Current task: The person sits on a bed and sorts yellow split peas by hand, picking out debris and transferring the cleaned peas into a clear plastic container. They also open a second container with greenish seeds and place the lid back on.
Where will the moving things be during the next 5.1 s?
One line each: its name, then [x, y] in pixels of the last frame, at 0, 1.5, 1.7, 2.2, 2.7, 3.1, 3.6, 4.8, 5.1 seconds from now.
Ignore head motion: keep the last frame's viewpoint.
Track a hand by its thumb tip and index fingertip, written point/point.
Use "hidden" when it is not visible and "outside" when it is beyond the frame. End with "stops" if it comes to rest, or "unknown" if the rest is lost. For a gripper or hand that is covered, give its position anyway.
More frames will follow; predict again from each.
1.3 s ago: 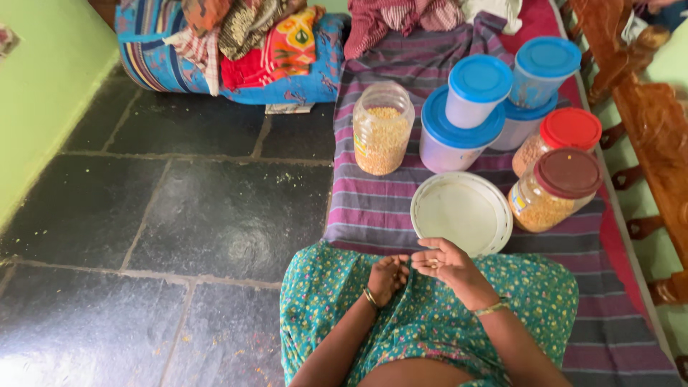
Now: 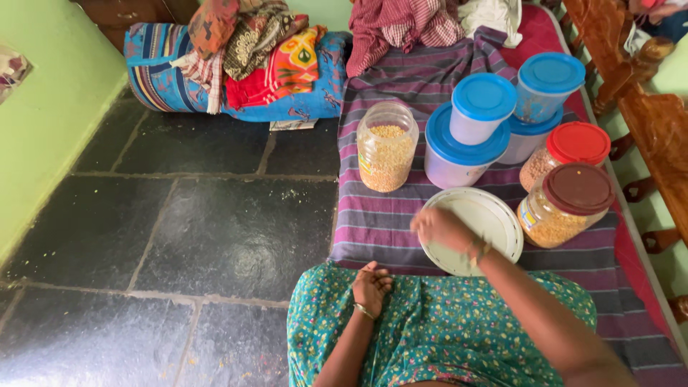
small plain plastic container with blue lid: [479, 110] [428, 254] [410, 293] [430, 310] [434, 312] [416, 299] [473, 162] [464, 119] [464, 119]
small clear container with blue floral print: [540, 100] [540, 100] [540, 100] [540, 100] [540, 100] [540, 100] [540, 100] [564, 136] [425, 307]
blue lid of the floral container: [552, 72] [552, 72] [552, 72] [552, 72] [552, 72] [552, 72] [552, 72] [576, 120] [435, 301]
left hand: [373, 268]/[377, 262] [376, 261]/[383, 258] [389, 263]/[398, 259] [420, 343]/[422, 273] [424, 341]/[424, 277] [397, 306]/[408, 273] [379, 262]/[396, 265] [382, 261]/[396, 263] [406, 315]/[417, 267]
right hand: [418, 232]/[415, 230] [438, 266]/[437, 219] [419, 310]/[421, 263] [423, 306]/[427, 281] [428, 285]/[421, 269] [426, 315]/[427, 282] [471, 183]/[498, 158] [592, 137]/[599, 130] [452, 281]/[433, 268]

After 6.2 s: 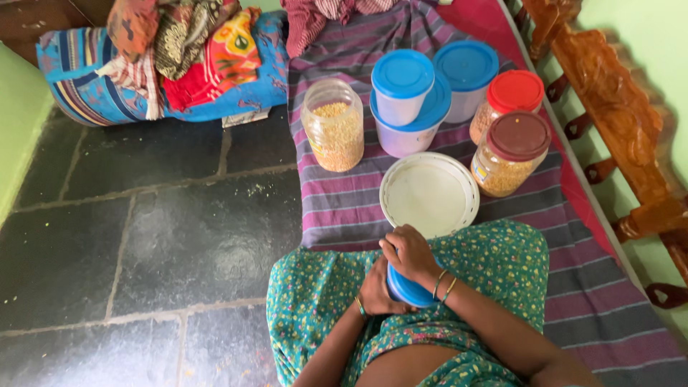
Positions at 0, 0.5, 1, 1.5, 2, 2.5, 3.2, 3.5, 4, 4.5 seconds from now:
small clear container with blue floral print: [402, 288] [402, 287] [401, 287] [398, 287] [401, 286] [398, 286] [399, 284] [402, 279] [397, 276] [386, 272]
blue lid of the floral container: [415, 286] [415, 285] [416, 288] [415, 289] [418, 290] [417, 290] [418, 293] [437, 281] [431, 303] [431, 316]
left hand: [411, 310]/[398, 251] [409, 311]/[401, 254] [406, 313]/[404, 255] [406, 314]/[402, 254] [407, 314]/[401, 254] [406, 314]/[403, 254] [407, 315]/[402, 253] [401, 313]/[392, 253] [398, 312]/[382, 252] [386, 304]/[365, 244]
right hand: [381, 243]/[395, 250] [382, 242]/[395, 251] [387, 244]/[396, 252] [388, 239]/[396, 248] [390, 238]/[401, 249] [393, 236]/[401, 246] [404, 235]/[412, 247] [442, 223]/[443, 246] [438, 277]/[439, 265] [441, 292]/[430, 265]

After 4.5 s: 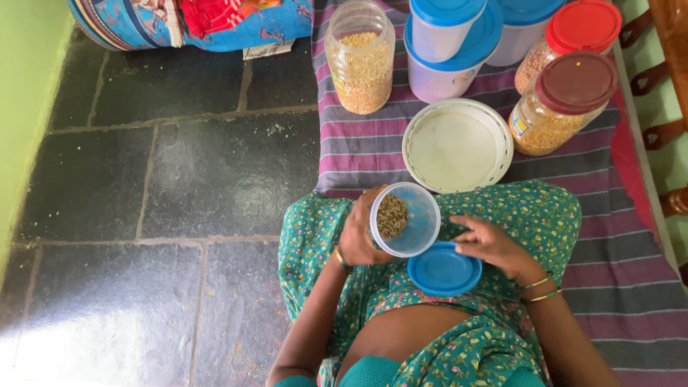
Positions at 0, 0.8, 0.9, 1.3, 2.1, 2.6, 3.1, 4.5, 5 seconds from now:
small clear container with blue floral print: [403, 219] [398, 176] [402, 174] [410, 168] [433, 160] [447, 164] [447, 161] [327, 71] [389, 170]
blue lid of the floral container: [444, 269] [433, 229] [435, 228] [436, 225] [441, 222] [445, 230] [443, 227] [538, 188] [481, 157]
left hand: [399, 252]/[384, 191] [383, 205]/[406, 169] [386, 198]/[411, 169] [400, 195]/[425, 176] [416, 189]/[447, 173] [433, 195]/[462, 188] [430, 187]/[458, 184] [331, 103]/[274, 75] [398, 192]/[368, 161]
right hand: [458, 248]/[450, 221] [451, 194]/[435, 186] [452, 193]/[436, 185] [454, 190]/[439, 183] [465, 191]/[451, 182] [468, 192]/[454, 185] [469, 192]/[455, 183] [580, 181]/[567, 173] [501, 178]/[510, 157]

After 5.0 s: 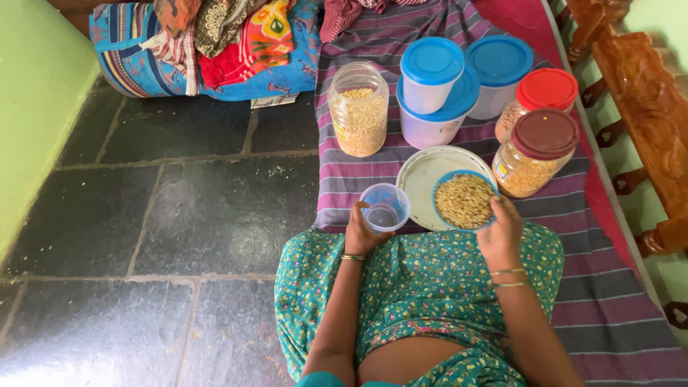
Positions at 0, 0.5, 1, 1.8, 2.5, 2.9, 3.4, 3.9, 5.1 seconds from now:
small clear container with blue floral print: [384, 210] [375, 224] stops
blue lid of the floral container: [466, 200] [397, 166] [376, 186] stops
left hand: [392, 231]/[363, 202] [338, 165]/[357, 157] [349, 187]/[355, 182] stops
right hand: [485, 219]/[491, 200] [418, 164]/[418, 155] [403, 183]/[396, 176] [404, 188]/[394, 179] [402, 188]/[394, 180] [402, 188]/[394, 179] [401, 189]/[392, 183] stops

